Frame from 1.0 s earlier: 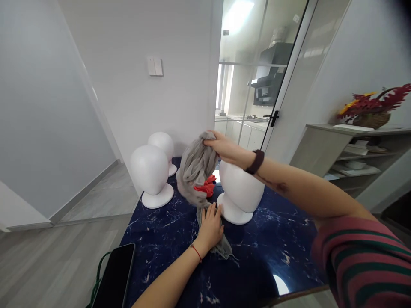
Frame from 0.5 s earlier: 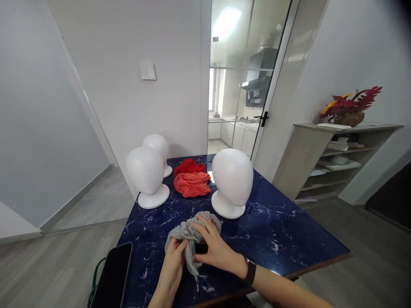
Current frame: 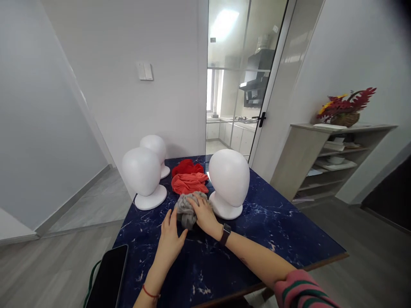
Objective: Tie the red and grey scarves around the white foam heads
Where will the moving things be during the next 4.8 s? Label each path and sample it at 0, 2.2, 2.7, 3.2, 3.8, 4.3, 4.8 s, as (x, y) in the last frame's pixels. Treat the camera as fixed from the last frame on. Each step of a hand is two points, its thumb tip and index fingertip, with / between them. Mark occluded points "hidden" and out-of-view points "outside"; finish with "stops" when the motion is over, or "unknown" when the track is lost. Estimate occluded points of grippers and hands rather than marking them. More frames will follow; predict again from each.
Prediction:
white foam head: (229, 182) hidden hidden (138, 214) stops
left hand: (183, 228)/(178, 208) (213, 235)/(223, 225) (213, 235)/(223, 228) (213, 237)/(224, 230) (206, 229)/(209, 236) (196, 220)/(200, 226) (195, 219)/(199, 225)

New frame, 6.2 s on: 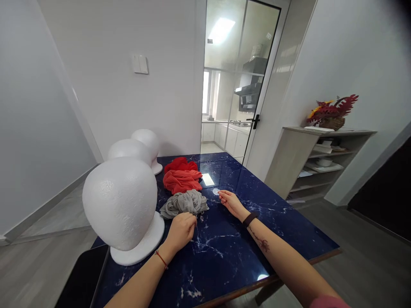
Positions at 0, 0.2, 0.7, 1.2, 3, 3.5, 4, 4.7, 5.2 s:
grey scarf: (185, 204) (185, 204) (185, 204) (185, 204) (185, 206) (213, 204) (223, 208) (210, 210) (218, 198)
left hand: (192, 221)/(194, 229) (192, 221)/(194, 229) (192, 222)/(195, 229) (192, 222)/(195, 230) (182, 216)/(185, 200) (188, 222)/(192, 206) (183, 216)/(185, 200) (197, 229)/(209, 224) (190, 213)/(190, 216)
right hand: (219, 193)/(219, 193) (219, 192)/(219, 193) (219, 193)/(219, 193) (219, 193)/(219, 193) (195, 218)/(189, 199) unknown

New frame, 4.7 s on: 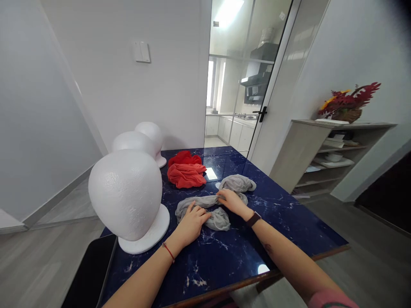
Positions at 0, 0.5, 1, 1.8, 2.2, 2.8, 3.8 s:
grey scarf: (215, 204) (223, 192) (218, 193) (223, 202) (216, 217) (224, 202) (232, 215)
left hand: (202, 222)/(214, 217) (195, 206)/(194, 209) (186, 215)/(192, 195) (207, 218)/(201, 191) (213, 229)/(222, 221) (211, 246)/(217, 233) (151, 227)/(121, 213)
right hand: (219, 198)/(215, 196) (237, 190)/(233, 177) (225, 190)/(221, 190) (231, 195)/(224, 192) (219, 207)/(212, 206) (226, 183)/(225, 191) (219, 201)/(213, 196)

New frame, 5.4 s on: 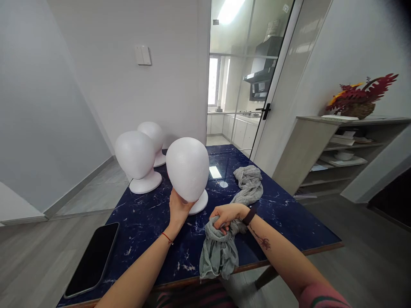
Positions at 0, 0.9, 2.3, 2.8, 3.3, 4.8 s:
grey scarf: (231, 224) (231, 222) (178, 158) (208, 157) (201, 115) (206, 206)
right hand: (215, 231)/(217, 230) (212, 220)/(213, 221) (249, 170)/(241, 175) unknown

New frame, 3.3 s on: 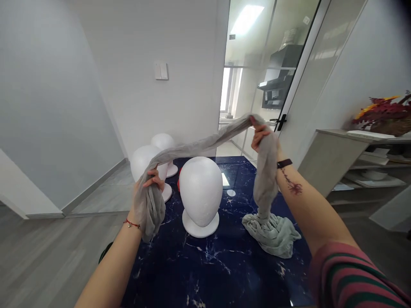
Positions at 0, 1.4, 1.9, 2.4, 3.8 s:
grey scarf: (218, 139) (220, 236) (220, 240) (206, 254) (230, 254)
right hand: (253, 138)/(242, 144) (192, 243)/(189, 242) (194, 283)/(198, 283) (189, 264)/(175, 271) unknown

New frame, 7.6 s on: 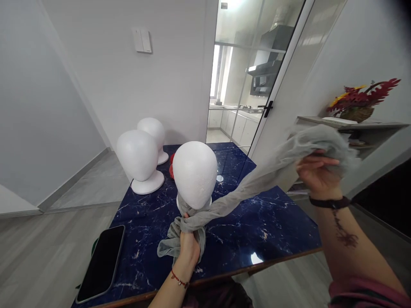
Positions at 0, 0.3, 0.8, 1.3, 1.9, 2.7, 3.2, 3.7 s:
grey scarf: (225, 205) (220, 222) (215, 218) (221, 223) (210, 223) (214, 231) (222, 228) (190, 184)
right hand: (320, 151)/(323, 155) (292, 184)/(285, 178) (258, 203)/(257, 205) unknown

